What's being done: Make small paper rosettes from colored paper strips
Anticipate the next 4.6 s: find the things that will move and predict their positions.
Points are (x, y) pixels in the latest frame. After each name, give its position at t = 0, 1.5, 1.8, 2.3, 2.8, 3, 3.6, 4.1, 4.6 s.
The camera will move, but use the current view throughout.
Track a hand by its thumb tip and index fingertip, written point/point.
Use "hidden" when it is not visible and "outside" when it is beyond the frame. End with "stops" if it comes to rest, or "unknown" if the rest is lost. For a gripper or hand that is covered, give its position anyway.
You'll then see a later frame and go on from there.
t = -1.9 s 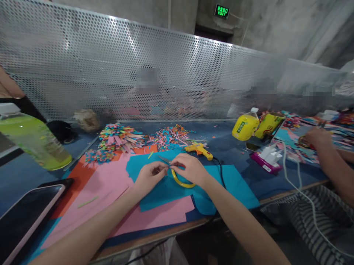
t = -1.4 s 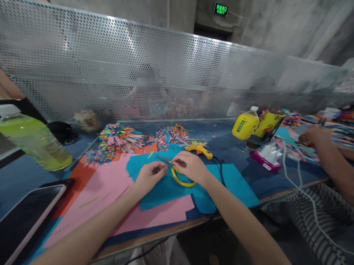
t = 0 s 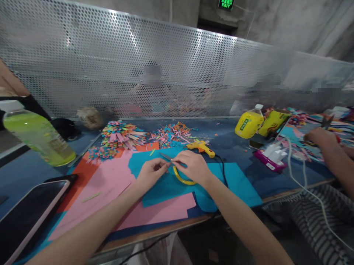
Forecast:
right hand: (175, 162)/(173, 162) (175, 165)/(172, 164) (181, 157)/(177, 155) (174, 165)/(170, 162) (177, 161)/(173, 158) (175, 162)/(170, 157) (172, 165)/(170, 164) (173, 163)/(169, 159) (172, 165)/(167, 163)

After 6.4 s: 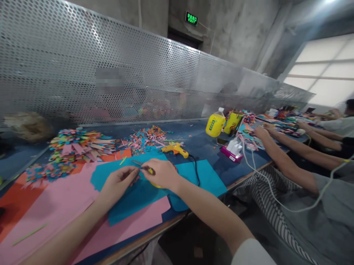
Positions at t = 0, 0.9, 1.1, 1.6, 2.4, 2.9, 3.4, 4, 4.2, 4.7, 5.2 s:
small pink and blue paper rosette: (136, 179) (138, 177) (137, 176) (139, 177) (139, 175) (140, 173) (142, 174) (144, 176) (143, 175) (135, 177) (138, 178)
left hand: (140, 170)/(141, 173) (141, 171)/(144, 170) (140, 171)/(143, 169) (141, 171)/(141, 175) (142, 171)/(143, 174) (141, 172)/(141, 175) (141, 171)/(142, 174) (141, 177)/(144, 177) (140, 177)/(142, 180) (137, 169)/(138, 174) (143, 172)/(141, 181)
right hand: (144, 170)/(142, 167) (150, 165)/(146, 165) (149, 165)/(145, 163) (145, 170)/(142, 169) (146, 169)/(144, 169) (143, 171)/(146, 166) (143, 175)/(144, 166) (145, 177)/(145, 170) (144, 179)/(145, 170) (144, 173)/(143, 169) (143, 178)/(145, 177)

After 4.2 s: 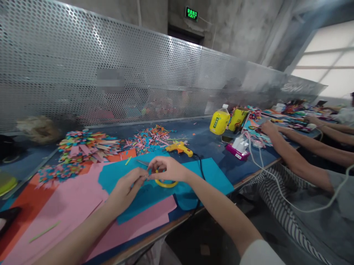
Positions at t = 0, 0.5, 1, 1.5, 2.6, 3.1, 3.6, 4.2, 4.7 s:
small pink and blue paper rosette: (148, 174) (137, 177) (139, 178) (141, 180) (138, 183) (130, 178) (129, 180) (127, 181) (133, 179)
left hand: (145, 177)/(147, 180) (142, 169)/(144, 173) (148, 172)/(147, 181) (149, 175)/(150, 176) (147, 177)/(149, 178) (144, 172)/(146, 172) (137, 165)/(140, 163) (137, 164)/(138, 165) (144, 169)/(145, 175)
right hand: (150, 179)/(150, 170) (149, 172)/(148, 169) (149, 177)/(151, 177) (151, 171)/(152, 173) (155, 173)/(155, 175) (178, 122)/(177, 119) (167, 128)/(162, 126) (143, 180)/(147, 177) (160, 199)/(153, 200)

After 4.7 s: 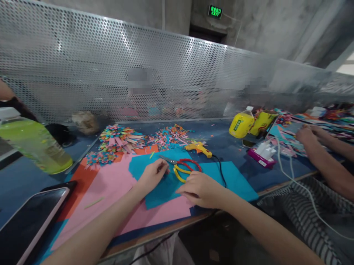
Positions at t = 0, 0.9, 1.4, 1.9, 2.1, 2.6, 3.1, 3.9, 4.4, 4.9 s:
left hand: (169, 164)/(169, 169) (189, 180)/(196, 172) (230, 206)/(239, 216) (213, 194)/(218, 188) (217, 203)/(227, 194) (222, 196)/(229, 191) (259, 208)/(263, 198) (218, 177)/(217, 178) (246, 194)/(247, 198) (189, 145)/(185, 151)
right hand: (184, 193)/(177, 193) (178, 72)/(187, 90) (166, 132)/(170, 141) (169, 121)/(172, 132) (168, 111)/(173, 123) (170, 98)/(174, 109) (178, 84)/(180, 94) (210, 115)/(214, 123) (199, 108)/(203, 119) (188, 154)/(181, 163)

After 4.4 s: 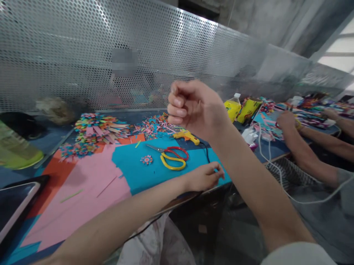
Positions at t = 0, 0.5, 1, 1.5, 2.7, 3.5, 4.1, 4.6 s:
left hand: (227, 175)/(227, 179) (171, 129)/(166, 136) (151, 138)/(152, 137) (151, 139)/(156, 141) (132, 135)/(152, 131) (130, 137)/(158, 136) (129, 142)/(153, 141) unknown
right hand: (175, 83)/(178, 96) (172, 140)/(164, 149) (167, 141)/(158, 137) (158, 143)/(149, 138) (165, 143)/(164, 144) (154, 158)/(146, 154) (141, 163)/(132, 161) (145, 162)/(138, 161)

